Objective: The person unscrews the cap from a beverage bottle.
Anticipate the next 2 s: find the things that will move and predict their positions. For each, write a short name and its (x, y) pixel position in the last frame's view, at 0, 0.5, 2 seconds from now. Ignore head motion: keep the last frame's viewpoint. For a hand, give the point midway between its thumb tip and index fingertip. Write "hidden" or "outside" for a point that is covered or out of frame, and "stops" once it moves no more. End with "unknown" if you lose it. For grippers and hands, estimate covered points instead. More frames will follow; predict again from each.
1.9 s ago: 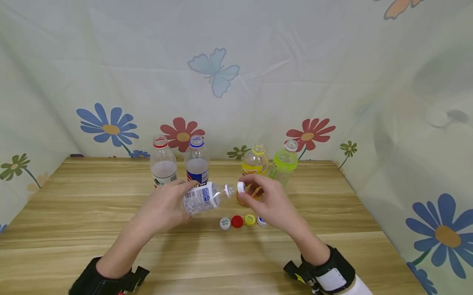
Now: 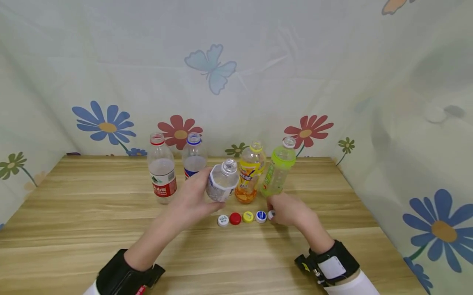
clear water bottle with white and blue label: (221, 182) (223, 175) (226, 172)
left hand: (226, 186) (228, 178) (225, 174)

